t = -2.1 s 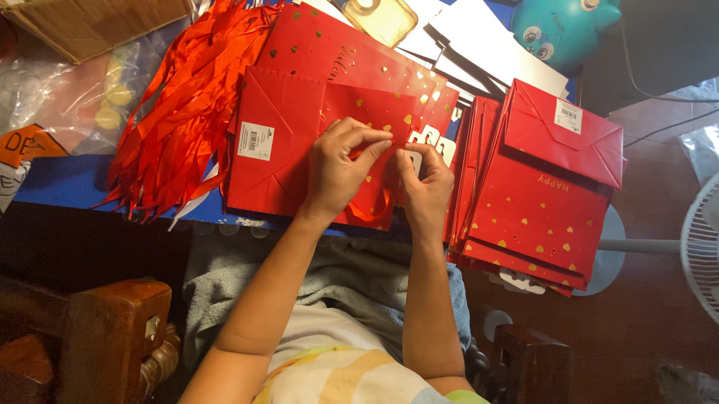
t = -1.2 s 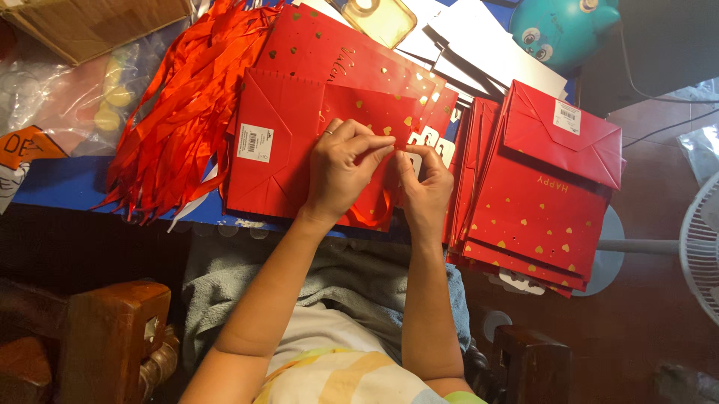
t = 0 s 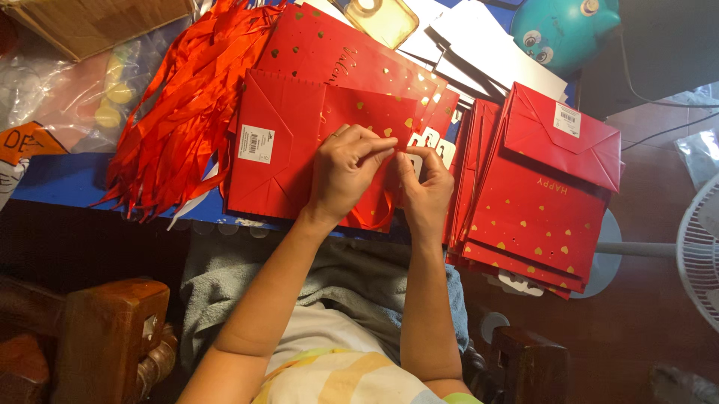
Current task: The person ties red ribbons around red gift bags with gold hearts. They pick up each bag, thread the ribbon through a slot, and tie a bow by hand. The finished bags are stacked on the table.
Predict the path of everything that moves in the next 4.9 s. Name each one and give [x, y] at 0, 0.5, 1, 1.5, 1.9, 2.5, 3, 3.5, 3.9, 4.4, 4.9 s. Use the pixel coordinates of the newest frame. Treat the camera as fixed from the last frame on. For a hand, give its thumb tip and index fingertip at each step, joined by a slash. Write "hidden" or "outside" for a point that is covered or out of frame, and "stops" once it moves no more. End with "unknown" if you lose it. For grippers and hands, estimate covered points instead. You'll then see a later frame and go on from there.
red satin ribbon: [377, 215] [377, 216] [371, 207] [376, 215] [366, 216] [372, 220] [375, 221] [367, 224] [367, 226] [367, 227] [283, 167]
left hand: [390, 151]/[393, 139] [394, 149]/[397, 137] [370, 130]/[370, 118] [394, 145]/[390, 140] [373, 124]/[370, 114] [385, 136]/[386, 126] [392, 149]/[389, 143] [382, 145]/[377, 140] [386, 151]/[384, 142] [378, 149]/[375, 143] [191, 97]/[179, 95]
right hand: [399, 155]/[401, 152] [401, 154]/[403, 151] [400, 154]/[401, 153] [399, 154]/[402, 151] [399, 154]/[401, 152] [401, 155]/[403, 153] [421, 148]/[407, 144] [393, 150]/[390, 135] [402, 144]/[401, 143] [399, 143]/[400, 140] [402, 151]/[401, 142]

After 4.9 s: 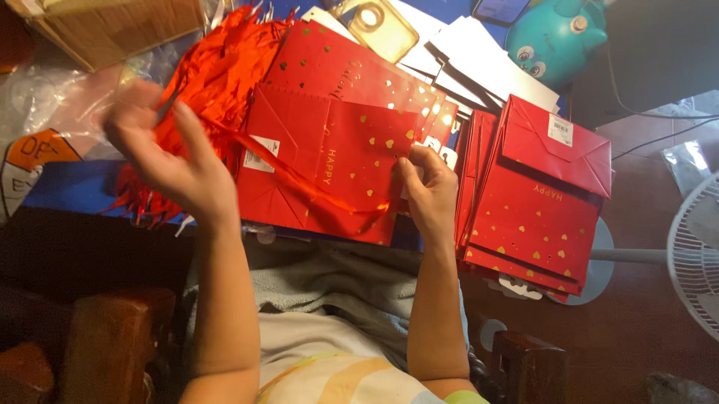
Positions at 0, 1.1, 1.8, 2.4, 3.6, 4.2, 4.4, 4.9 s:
red gift bag with gold hearts: [324, 163] [331, 144] [327, 145] [328, 144] [311, 128] [311, 123] stops
red satin ribbon: [286, 175] [310, 149] [310, 149] [310, 149] [300, 153] [302, 164] stops
left hand: [201, 107]/[189, 104] [405, 211]/[378, 160] [388, 197]/[377, 184] [397, 207]/[375, 185] [362, 195]/[354, 189] stops
right hand: [403, 160]/[401, 151] [434, 170]/[420, 148] [391, 196]/[395, 175] [391, 188]/[395, 173] [380, 173]/[382, 164] [380, 178]/[379, 168] [378, 173]/[379, 170] [390, 180]/[404, 159]

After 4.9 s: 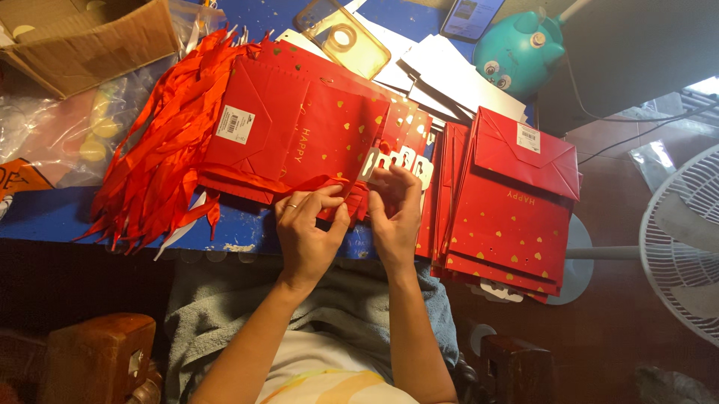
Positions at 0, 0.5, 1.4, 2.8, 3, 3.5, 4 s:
red satin ribbon: [284, 185] [286, 184] [289, 184] [293, 173] [293, 175] [295, 175] [302, 178]
right hand: [371, 193]/[384, 172] [359, 192]/[361, 185] [363, 192]/[364, 184] [356, 194]/[362, 186] [360, 194]/[364, 191] [355, 194]/[364, 182] [374, 192]/[377, 191]

